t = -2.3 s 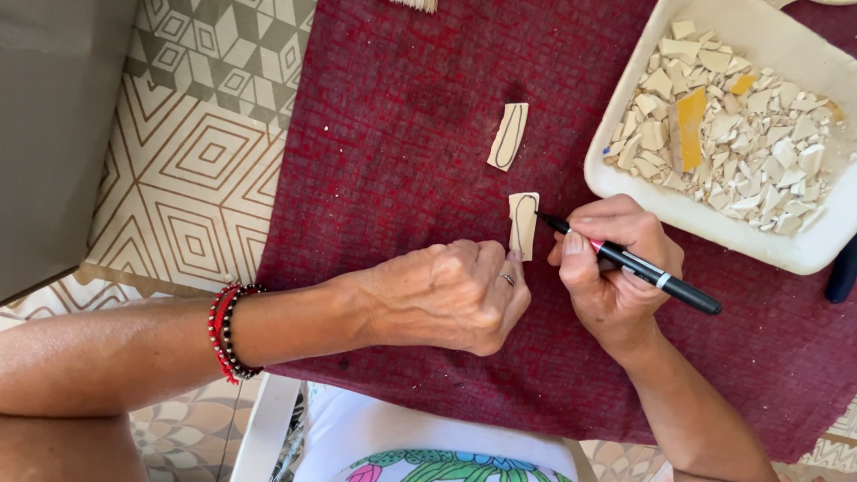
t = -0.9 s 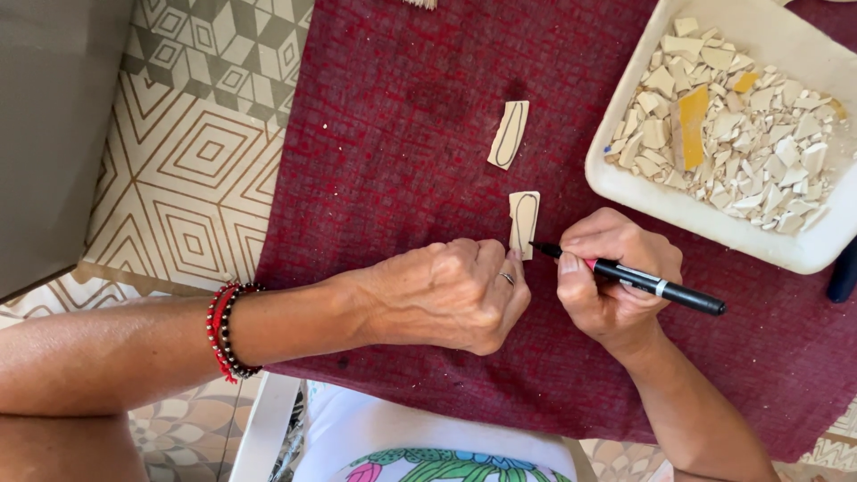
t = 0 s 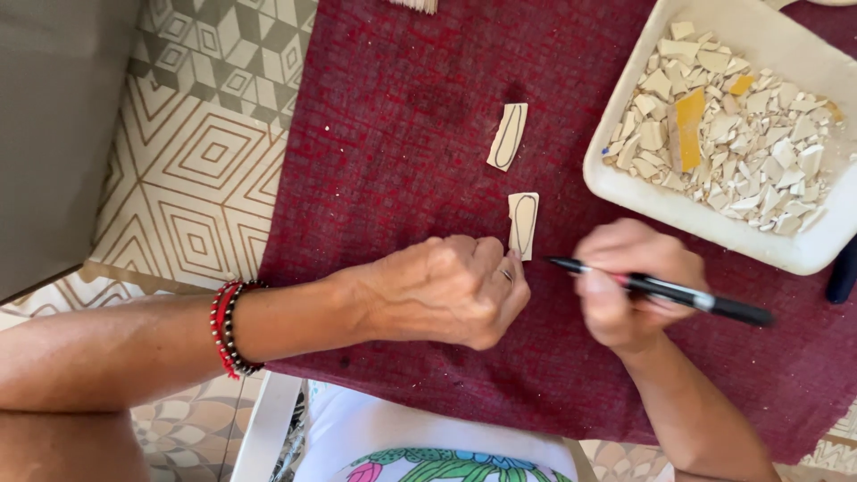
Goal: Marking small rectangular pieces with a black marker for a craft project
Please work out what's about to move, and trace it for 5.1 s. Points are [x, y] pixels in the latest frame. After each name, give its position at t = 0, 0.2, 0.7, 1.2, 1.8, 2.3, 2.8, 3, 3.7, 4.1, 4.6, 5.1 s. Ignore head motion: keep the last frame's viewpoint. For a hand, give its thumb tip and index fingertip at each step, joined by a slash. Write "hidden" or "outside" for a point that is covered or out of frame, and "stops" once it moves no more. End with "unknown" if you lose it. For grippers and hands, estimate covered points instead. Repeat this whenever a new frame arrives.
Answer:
black marker pen: [659, 289] [704, 294] [683, 282] [653, 276] [649, 281] [636, 277] [663, 284] [713, 278] [695, 263] [660, 255] [633, 266] [655, 263]
long cream ceramic shard: [522, 225] [516, 206] [498, 148] [485, 129] [480, 124] stops
pointed cream ceramic shard: hidden hidden hidden outside outside outside outside [641, 96] [548, 255] [543, 243] [534, 238] [541, 242]
left hand: [508, 272]/[504, 272] [537, 242]/[540, 234] [494, 177]/[517, 94] [464, 181]/[534, 89] outside outside outside [626, 110]/[638, 72] [544, 272]/[529, 242] [536, 290]/[507, 283] [513, 313]/[509, 301] [518, 279]/[511, 264]
right hand: [591, 262]/[593, 264] [653, 262]/[662, 261] [626, 252]/[634, 248] [608, 256]/[606, 251] [606, 261]/[610, 259] [594, 259]/[601, 260] [618, 262]/[615, 256] [674, 246]/[662, 237] [643, 234]/[647, 225] [599, 229]/[609, 226] [570, 236]/[577, 229] [603, 231]/[605, 225]

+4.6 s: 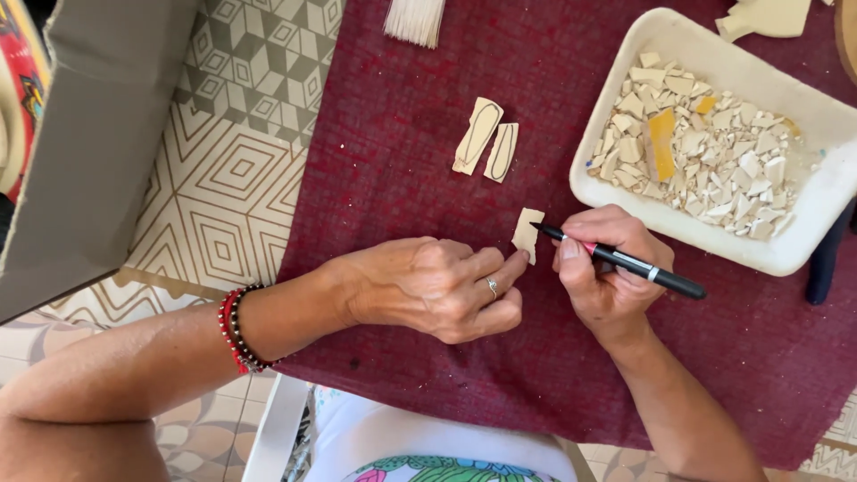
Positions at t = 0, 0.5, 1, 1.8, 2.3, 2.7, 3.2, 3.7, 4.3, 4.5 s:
black marker pen: [619, 260] [638, 256] [629, 254] [648, 248] [650, 248] [651, 241] [635, 261] [581, 260] [638, 263] [616, 261]
pointed cream ceramic shard: [528, 233] [534, 237] [535, 236] [538, 236] [535, 210] [556, 226] [542, 256] [507, 239] [513, 234] [513, 233]
left hand: [510, 302]/[507, 292] [515, 271]/[507, 259] [512, 278]/[490, 268] [525, 272]/[492, 254] [515, 232]/[509, 216] [527, 238]/[540, 235] [517, 247]/[529, 253] [506, 204]/[525, 194] [505, 263]/[541, 174] [505, 258]/[536, 169]
right hand: [560, 234]/[567, 228] [590, 228]/[592, 224] [581, 226]/[584, 224] [629, 227]/[611, 210] [616, 234]/[610, 220] [604, 231]/[622, 208] [571, 256]/[593, 216] [516, 246]/[535, 235] [576, 243]/[590, 224] [565, 239]/[568, 231]

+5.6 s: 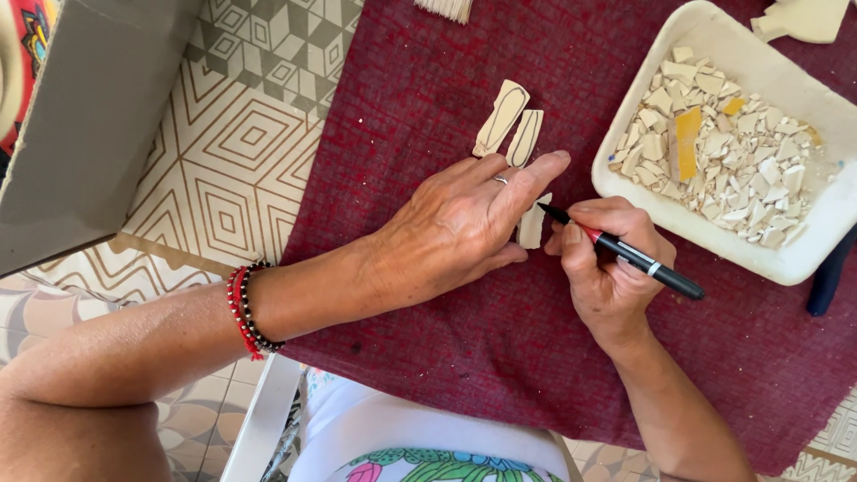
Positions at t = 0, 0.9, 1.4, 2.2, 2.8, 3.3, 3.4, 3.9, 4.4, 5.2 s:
black marker pen: [620, 249] [614, 253] [611, 258] [608, 268] [610, 276] [621, 251] [620, 253] [619, 247] [621, 250] [624, 252]
right hand: [574, 223]/[581, 220] [568, 226]/[570, 224] [561, 229]/[564, 227] [558, 240]/[556, 239] [558, 251]/[557, 252] [573, 225]/[576, 224] [572, 226]/[575, 225] [572, 222]/[577, 218] [576, 218]/[580, 220] [580, 223]/[582, 226]

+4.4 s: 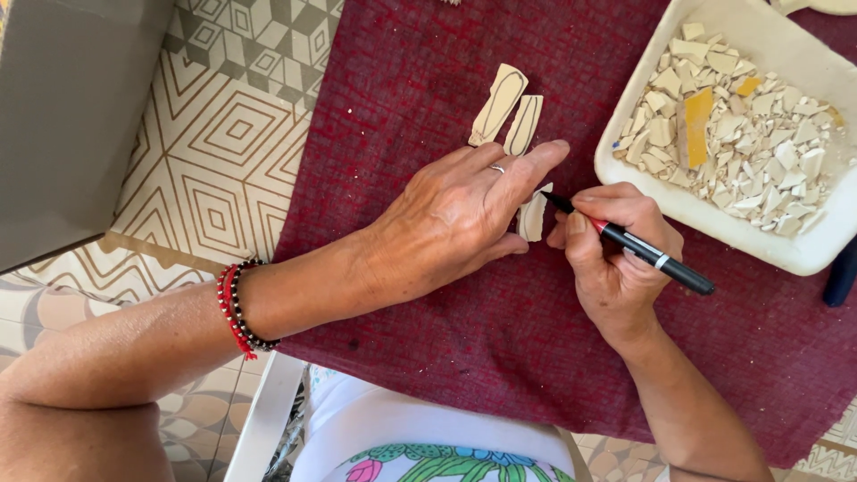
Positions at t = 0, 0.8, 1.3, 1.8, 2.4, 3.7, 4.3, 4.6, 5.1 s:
black marker pen: [628, 241] [631, 244] [633, 250] [631, 253] [628, 261] [671, 255] [656, 244] [640, 237] [641, 238]
pointed cream ceramic shard: [532, 214] [532, 214] [532, 214] [532, 214] [532, 214] [539, 132] [469, 102] stops
left hand: [519, 245]/[559, 145] [518, 245]/[559, 146] [517, 248]/[558, 147] [517, 247]/[557, 147] [516, 247]/[557, 147] [519, 161]/[509, 33] [451, 143]/[486, 10] [542, 77]/outside outside
right hand: [580, 208]/[585, 210] [585, 213]/[586, 216] [582, 219]/[585, 220] [580, 225]/[578, 226] [576, 232]/[570, 231] [608, 244]/[609, 240] [593, 237]/[590, 235] [584, 234]/[581, 227] [599, 242]/[587, 236]

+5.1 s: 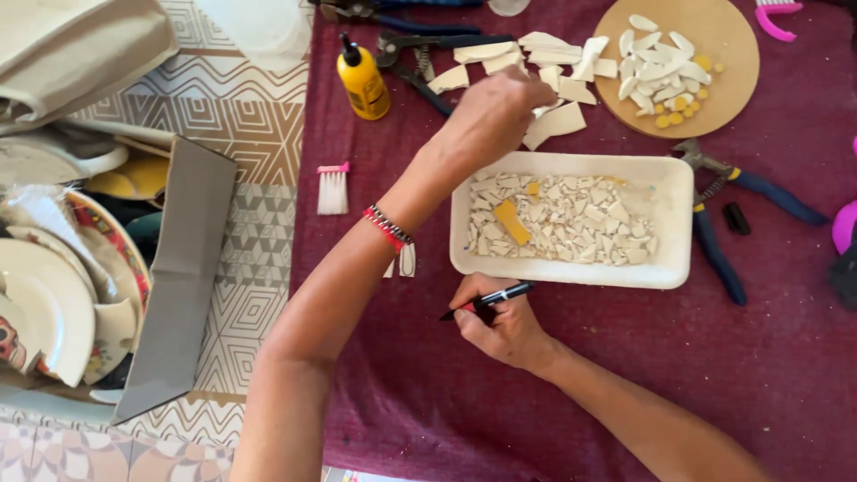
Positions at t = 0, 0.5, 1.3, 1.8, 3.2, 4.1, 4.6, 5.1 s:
black marker pen: [487, 300] [486, 301] [543, 287] [530, 284] [496, 302] [496, 305] stops
short cream ceramic shard: hidden [514, 93] [447, 258] [456, 305] stops
left hand: [511, 99]/[540, 110] [515, 90]/[525, 72] [405, 264]/[418, 255] [429, 353]/[435, 339] [433, 336]/[446, 318] [433, 342]/[439, 328] stops
right hand: [456, 311]/[454, 310] [457, 314]/[453, 312] [515, 275]/[509, 265] [498, 275]/[498, 268] [461, 292]/[468, 293] [457, 296]/[465, 296] [458, 299]/[464, 301] [460, 304]/[466, 304]

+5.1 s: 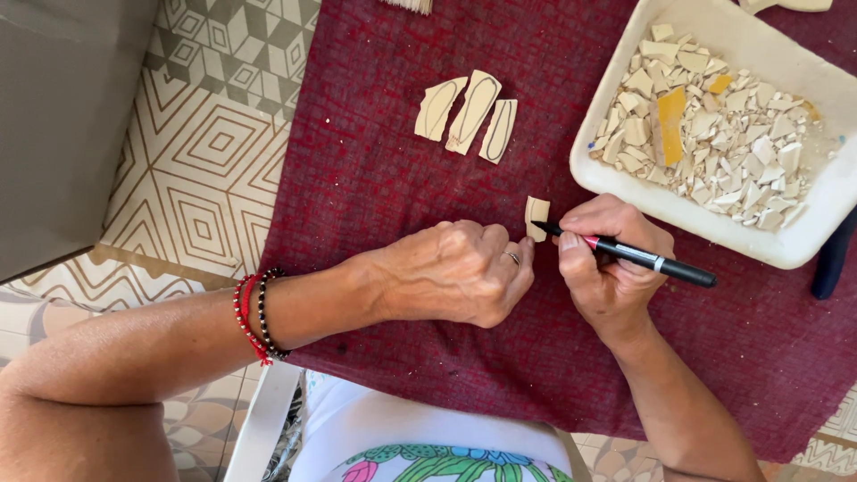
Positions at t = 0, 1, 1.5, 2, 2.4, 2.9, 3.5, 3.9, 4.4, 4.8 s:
black marker pen: [624, 252] [628, 257] [641, 246] [625, 242] [626, 244] [627, 244] [632, 248] [634, 250] stops
right hand: [562, 224]/[567, 226] [564, 233]/[569, 239] [579, 218]/[583, 222] [573, 213]/[578, 214] [572, 211]/[580, 214] [576, 211]/[583, 216] [578, 213]/[584, 218] [579, 217]/[584, 222] [576, 221]/[579, 230] [573, 227]/[578, 236]

